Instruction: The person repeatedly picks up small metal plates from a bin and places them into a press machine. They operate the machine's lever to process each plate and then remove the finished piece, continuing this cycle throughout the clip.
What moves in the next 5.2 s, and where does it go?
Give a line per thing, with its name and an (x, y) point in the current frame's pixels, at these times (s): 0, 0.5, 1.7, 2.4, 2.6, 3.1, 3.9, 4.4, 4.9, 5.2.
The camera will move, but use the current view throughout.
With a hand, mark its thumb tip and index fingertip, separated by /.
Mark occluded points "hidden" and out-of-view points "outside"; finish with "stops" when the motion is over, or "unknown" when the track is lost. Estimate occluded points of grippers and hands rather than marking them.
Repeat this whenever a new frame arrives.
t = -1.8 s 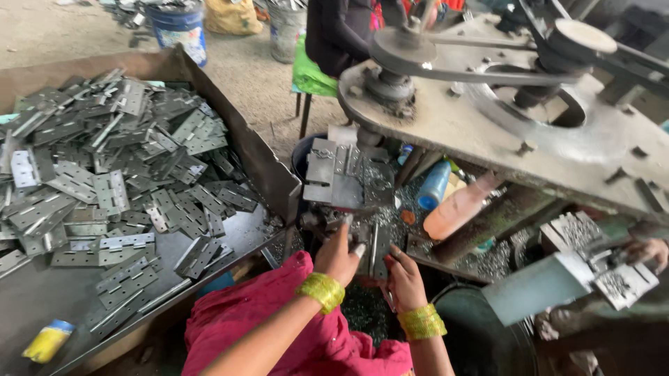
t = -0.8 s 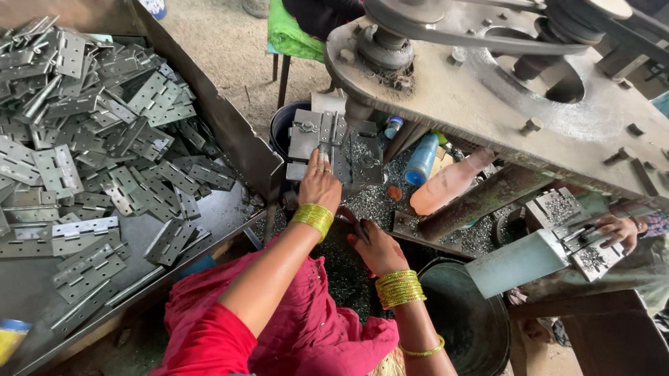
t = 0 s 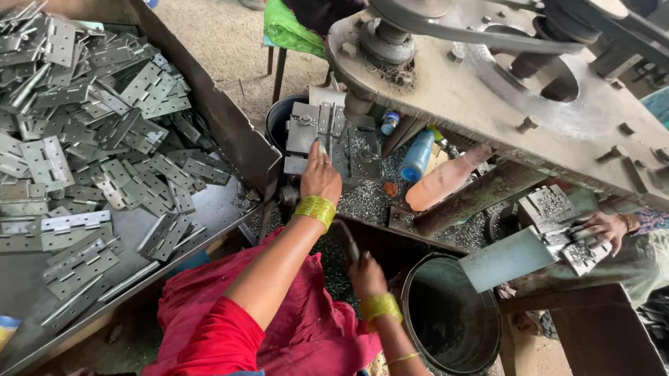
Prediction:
bent metal press lever: (351, 249) (352, 254) (358, 244) (364, 214) (353, 213) (353, 215) (353, 249) (355, 250) (357, 250) (369, 232)
steel hinge: (331, 120) (331, 110) (330, 88) hidden hidden hidden hidden hidden hidden hidden
steel hinge: (326, 151) (325, 139) (320, 124) (338, 151) (330, 165) (324, 148) (319, 142) (319, 130) (317, 123) (324, 129)
left hand: (333, 176)/(322, 175) (331, 160)/(325, 148) (328, 157)/(325, 152) (347, 163)/(342, 159) (342, 181)/(340, 163) (332, 169)/(323, 159) (328, 168)/(327, 154) (326, 170)/(325, 157) (330, 151)/(326, 141) (286, 216)/(292, 203)
right hand: (350, 255)/(361, 252) (348, 258)/(360, 255) (353, 251)/(367, 245) (366, 208)/(373, 203) (364, 211)/(369, 208) (359, 226)/(370, 218) (349, 264)/(360, 259) (351, 257)/(363, 255) (352, 262)/(362, 261) (368, 242)/(381, 231)

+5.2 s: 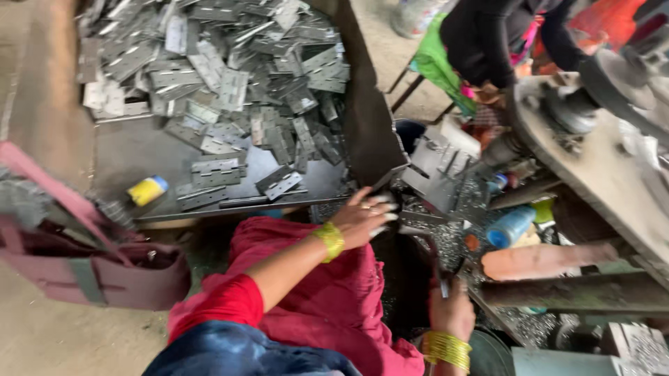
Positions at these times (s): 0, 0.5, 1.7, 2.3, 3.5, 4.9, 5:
bent metal press lever: (439, 274) (452, 240) (422, 274) (416, 285) (433, 271) (447, 246) (446, 248)
steel hinge: (452, 163) (452, 163) (464, 155) (464, 155) (465, 138) stops
steel hinge: (279, 183) (283, 179) (445, 179) (445, 182) (449, 161) (445, 193) (447, 186)
left hand: (376, 220)/(386, 212) (272, 185)/(273, 186) (434, 202)/(428, 199) (431, 202)/(428, 198) (444, 185)/(442, 174) (419, 216)/(441, 198) (428, 210)/(434, 198)
right hand: (435, 282)/(450, 279) (466, 243)/(471, 241) (417, 284)/(430, 286) (408, 295)/(416, 299) (427, 286)/(433, 289) (451, 248)/(464, 246) (447, 248)/(461, 246)

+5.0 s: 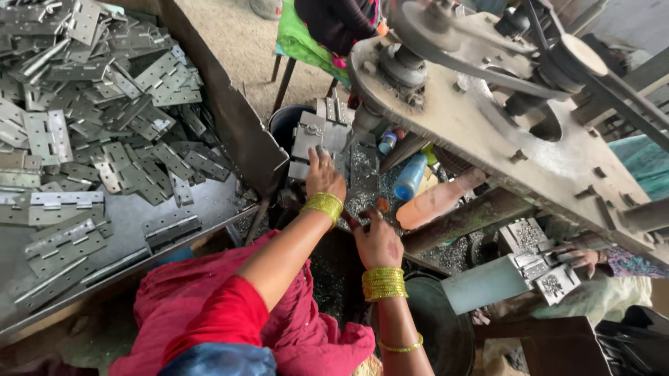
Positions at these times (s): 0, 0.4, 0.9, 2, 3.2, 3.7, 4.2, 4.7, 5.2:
bent metal press lever: (351, 221) (343, 258) (343, 259) (343, 264) (346, 217) (347, 219) (350, 225) (339, 264) (341, 264)
steel hinge: (332, 163) (329, 157) (328, 150) (330, 135) (334, 138) (334, 138) (334, 138) (336, 131) (339, 123)
steel hinge: (174, 232) (174, 232) (174, 232) (174, 232) (174, 219) (313, 165) (330, 171) (328, 158) (328, 151)
left hand: (328, 190)/(330, 176) (336, 179)/(328, 170) (332, 173)/(331, 170) (335, 162)/(332, 154) (171, 200)/(163, 192) (317, 180)/(324, 163) (337, 202)/(336, 180) (329, 184)/(322, 179) (331, 174)/(327, 165)
right hand: (351, 221)/(364, 214) (342, 269)/(350, 259) (340, 268)/(350, 267) (337, 274)/(346, 274) (357, 213)/(366, 208) (354, 219)/(364, 218) (352, 224)/(361, 221) (334, 269)/(345, 265) (336, 269)/(347, 267)

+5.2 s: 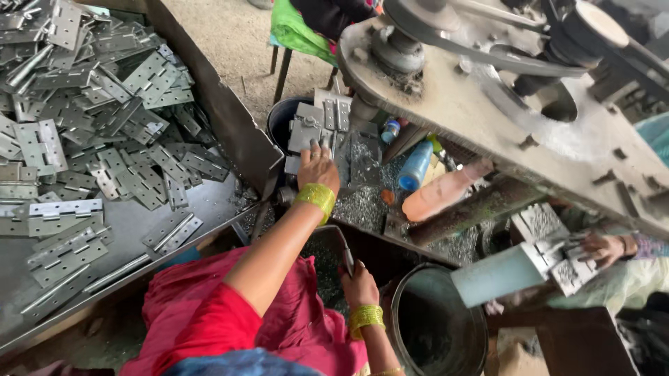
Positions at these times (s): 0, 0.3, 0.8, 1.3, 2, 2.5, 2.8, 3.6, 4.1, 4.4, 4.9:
bent metal press lever: (347, 258) (354, 234) (351, 236) (350, 223) (358, 224) (351, 219) (346, 252) (350, 239) (348, 248) (352, 253) (352, 213)
steel hinge: (337, 114) (337, 110) (332, 103) (336, 95) hidden hidden hidden hidden hidden hidden hidden
steel hinge: (327, 144) (326, 139) (324, 130) (327, 163) (330, 160) (328, 155) (326, 152) (326, 138) (329, 130) (322, 128) (333, 132)
left hand: (332, 167)/(328, 158) (329, 168)/(326, 156) (334, 154)/(328, 141) (330, 187)/(325, 175) (338, 179)/(332, 170) (336, 172)/(326, 170) (336, 174)/(326, 164) (327, 168)/(328, 163) (333, 158)/(329, 151) (331, 167)/(329, 152) (183, 229)/(166, 211)
right hand: (342, 264)/(353, 261) (352, 254)/(364, 251) (353, 259)/(361, 255) (362, 226)/(380, 215) (368, 205)/(377, 198) (355, 224)/(364, 218) (341, 268)/(352, 262) (347, 257)/(357, 251) (348, 262)/(359, 260) (346, 267)/(356, 266) (375, 194)/(382, 190)

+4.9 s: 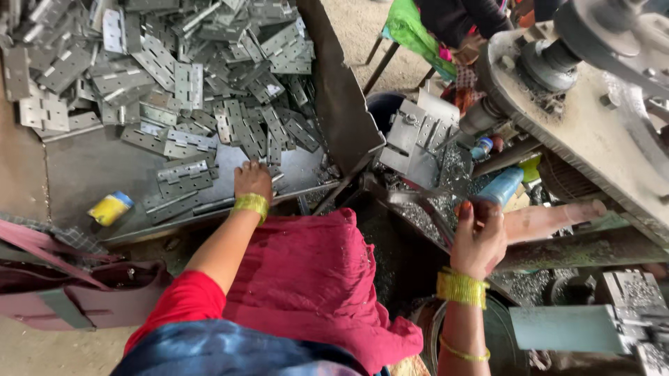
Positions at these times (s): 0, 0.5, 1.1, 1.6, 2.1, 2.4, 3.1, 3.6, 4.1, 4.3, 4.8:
bent metal press lever: (435, 217) (436, 214) (431, 220) (403, 257) (404, 260) (419, 241) (408, 258) (403, 260) (430, 223) (440, 220) (429, 224)
steel hinge: (434, 134) (434, 134) (434, 134) (439, 126) (443, 118) (445, 114) (449, 102) hidden hidden hidden hidden
steel hinge: (261, 175) (335, 187) (418, 164) (424, 154) (425, 144) (428, 138) (432, 128) (431, 130) (432, 175) (456, 161) (426, 164)
left hand: (268, 187)/(259, 167) (324, 188)/(325, 173) (421, 186)/(415, 172) (424, 172)/(417, 162) (414, 170)/(414, 161) (415, 162)/(416, 156) (426, 157)/(424, 146) (423, 159)/(421, 152) (421, 181)/(431, 172) (447, 171)/(443, 168) (423, 179)/(417, 163)
right hand: (466, 205)/(474, 204) (456, 203)/(467, 202) (436, 221)/(448, 221) (397, 270)/(409, 267) (398, 266)/(412, 268) (414, 259)/(423, 256) (401, 268)/(415, 267) (394, 267)/(404, 271) (450, 217)/(470, 213) (457, 211)/(466, 210) (447, 219)/(455, 222)

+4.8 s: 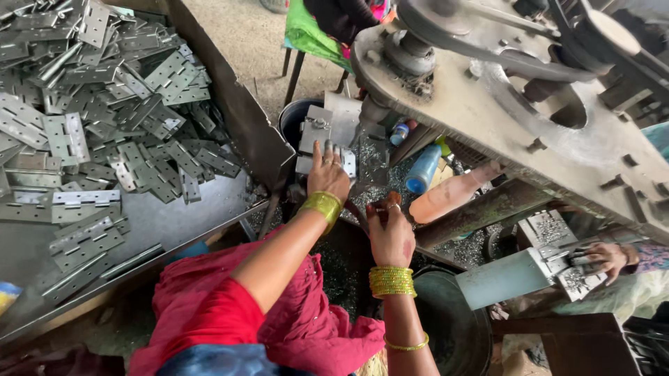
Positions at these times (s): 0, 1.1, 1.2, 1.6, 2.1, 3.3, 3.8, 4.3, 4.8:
bent metal press lever: (359, 217) (362, 232) (355, 243) (361, 236) (361, 237) (362, 209) (362, 209) (361, 217) (359, 215)
steel hinge: (340, 162) (337, 141) (339, 141) (337, 134) (336, 132) (344, 131) stops
steel hinge: (89, 245) (89, 245) (89, 245) (89, 245) (89, 245) (139, 216) (168, 224) (333, 165) (339, 163)
left hand: (345, 176)/(337, 162) (339, 169)/(336, 165) (341, 162)/(339, 152) (335, 164)/(335, 162) (342, 158)/(337, 148) (148, 227)/(142, 222) (189, 219)/(187, 219) (334, 172)/(336, 163) (336, 155)/(336, 143)
right hand: (371, 209)/(381, 209) (360, 250)/(369, 247) (355, 259)/(365, 256) (357, 254)/(370, 251) (356, 251)/(368, 251) (381, 192)/(392, 183) (377, 195)/(388, 189) (373, 205)/(385, 198) (373, 205)/(385, 198)

